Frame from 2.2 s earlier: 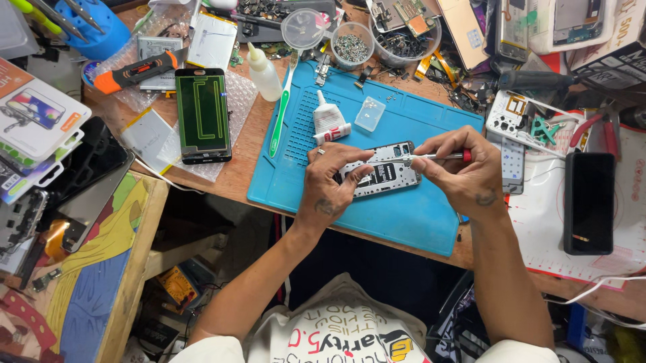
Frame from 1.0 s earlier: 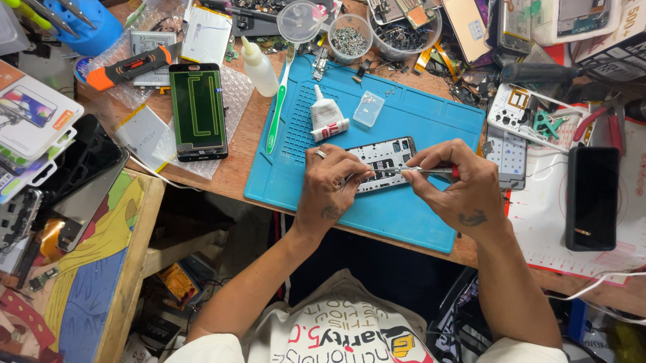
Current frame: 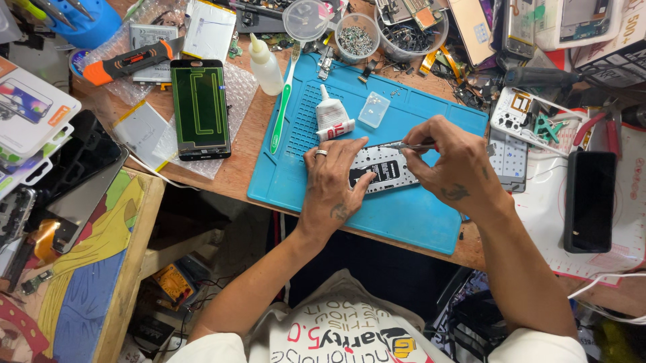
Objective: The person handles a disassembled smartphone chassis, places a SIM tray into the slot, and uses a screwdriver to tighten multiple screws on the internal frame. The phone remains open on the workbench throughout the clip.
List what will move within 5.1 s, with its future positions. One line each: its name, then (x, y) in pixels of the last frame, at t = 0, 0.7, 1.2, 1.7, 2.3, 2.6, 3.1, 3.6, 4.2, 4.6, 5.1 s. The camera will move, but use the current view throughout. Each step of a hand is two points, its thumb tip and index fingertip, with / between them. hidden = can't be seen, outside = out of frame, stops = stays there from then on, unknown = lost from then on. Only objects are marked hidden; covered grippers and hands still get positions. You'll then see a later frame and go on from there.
silver precision screwdriver with red cap: (416, 146) (393, 134) (390, 131) (398, 136) (437, 97) (438, 88) (442, 93) (439, 91) (424, 146) (415, 148) (416, 148)
left hand: (374, 179)/(364, 139) (372, 179)/(363, 140) (374, 178)/(364, 140) (373, 179)/(364, 141) (375, 179)/(363, 139) (375, 179)/(364, 138) (359, 167)/(361, 138) (350, 164)/(360, 137) (346, 165)/(358, 139) stops
right hand: (402, 149)/(416, 143) (384, 133)/(395, 122) (377, 125)/(386, 119) (379, 142)/(392, 118) (426, 94)/(448, 90) (426, 85)/(448, 85) (434, 90)/(456, 90) (429, 85)/(449, 84) (409, 144)/(429, 142) (395, 150)/(417, 147) (396, 149)/(417, 145)

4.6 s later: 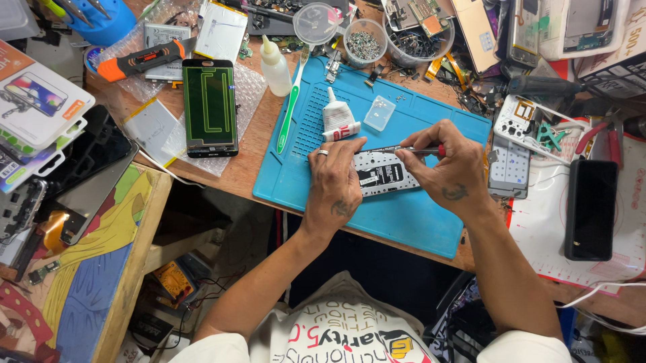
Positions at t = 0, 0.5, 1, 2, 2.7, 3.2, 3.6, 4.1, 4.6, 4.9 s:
silver precision screwdriver with red cap: (419, 150) (420, 150) (416, 149) (384, 140) (386, 134) (396, 142) (456, 99) (442, 96) (435, 136) (422, 150)
left hand: (350, 166)/(363, 140) (349, 168)/(362, 141) (347, 169)/(362, 140) (344, 173)/(360, 139) (345, 172)/(361, 141) (347, 170)/(360, 140) (348, 169)/(362, 140) (347, 166)/(362, 138) (372, 163)/(364, 145) (370, 163)/(366, 154)
right hand: (399, 152)/(421, 149) (400, 150)/(421, 148) (396, 152)/(417, 148) (365, 137)/(374, 116) (367, 141)/(382, 129) (376, 153)/(394, 134) (442, 94)/(460, 93) (433, 95)/(450, 91) (423, 137)/(442, 130) (411, 155)/(430, 145)

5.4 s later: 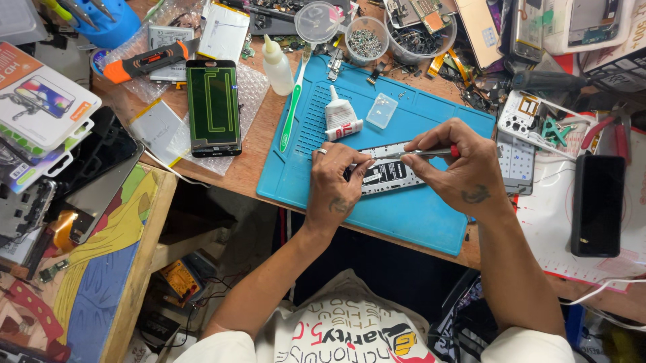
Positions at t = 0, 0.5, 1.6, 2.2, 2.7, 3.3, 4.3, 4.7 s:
silver precision screwdriver with red cap: (420, 153) (416, 156) (411, 163) (409, 158) (398, 156) hidden (453, 106) (438, 102)
left hand: (370, 163)/(367, 162) (373, 166)/(367, 164) (374, 168)/(371, 167) (357, 170)/(365, 141) (357, 168)/(365, 144) stops
right hand: (407, 158)/(426, 148) (403, 161)/(423, 153) (405, 169)/(413, 157) (395, 163)/(406, 152) (383, 161)/(395, 146) (370, 154)/(379, 140) (437, 104)/(456, 102) (429, 101)/(446, 98)

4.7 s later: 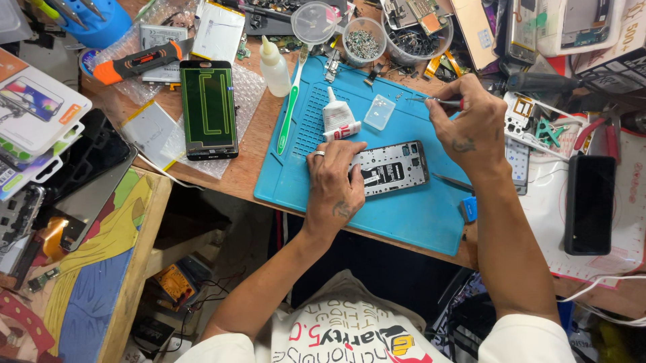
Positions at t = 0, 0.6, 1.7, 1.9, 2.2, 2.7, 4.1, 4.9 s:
silver precision screwdriver with red cap: (437, 101) (454, 155) (433, 178) (430, 182) (452, 158) (448, 146) (435, 131) (436, 100)
left hand: (357, 168)/(363, 146) (375, 168)/(371, 152) (379, 180)/(379, 177) (378, 180)/(379, 178) (382, 178)/(379, 150) (376, 177)/(377, 152) stops
right hand: (428, 100)/(445, 97) (436, 153)/(454, 151) (422, 181)/(440, 176) (418, 184)/(435, 179) (437, 158)/(455, 153) (435, 146)/(450, 139) (419, 125)/(432, 120) (428, 97)/(443, 95)

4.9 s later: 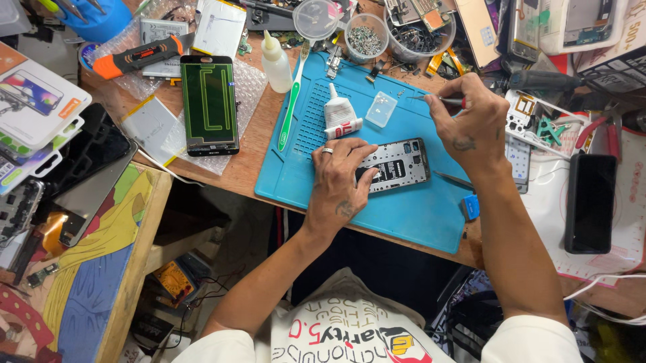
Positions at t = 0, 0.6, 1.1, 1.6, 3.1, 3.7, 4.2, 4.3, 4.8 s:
silver precision screwdriver with red cap: (437, 99) (450, 133) (428, 156) (427, 157) (455, 170) (451, 164) (444, 159) (442, 163) (445, 171)
left hand: (376, 174)/(375, 148) (379, 165)/(370, 144) (375, 161)/(369, 159) (373, 160)/(371, 155) (365, 161)/(373, 145) (361, 157)/(374, 147) (392, 193)/(375, 150) (395, 206)/(376, 149) (393, 203)/(376, 151)
right hand: (428, 95)/(444, 94) (435, 129)/(451, 128) (415, 154)/(429, 149) (414, 154)/(428, 149) (440, 170)/(453, 164) (429, 164)/(443, 139) (423, 158)/(436, 144) (426, 164)/(433, 144) (427, 174)/(444, 167)

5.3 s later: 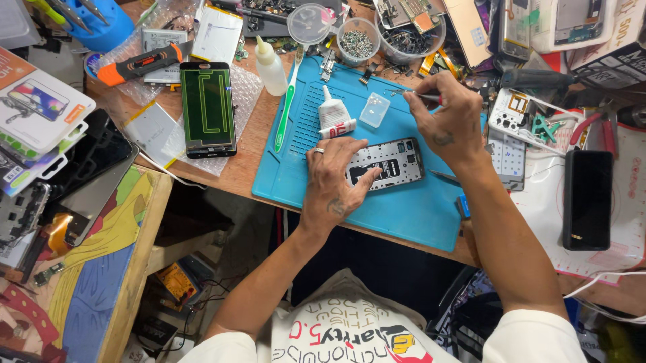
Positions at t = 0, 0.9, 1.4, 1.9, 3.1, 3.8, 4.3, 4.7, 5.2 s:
silver precision screwdriver with red cap: (419, 95) (446, 124) (425, 154) (422, 157) (456, 176) (453, 169) (460, 172) (450, 174) (432, 95)
left hand: (379, 175)/(364, 146) (367, 159)/(361, 145) (367, 159)/(365, 152) (366, 162)/(365, 156) stops
right hand: (405, 92)/(420, 89) (434, 120)/(449, 121) (414, 153)/(427, 148) (410, 163)/(428, 153) (450, 182)/(456, 172) (438, 170)/(448, 152) (439, 173)/(451, 156) (436, 179)/(449, 167) (421, 90)/(434, 91)

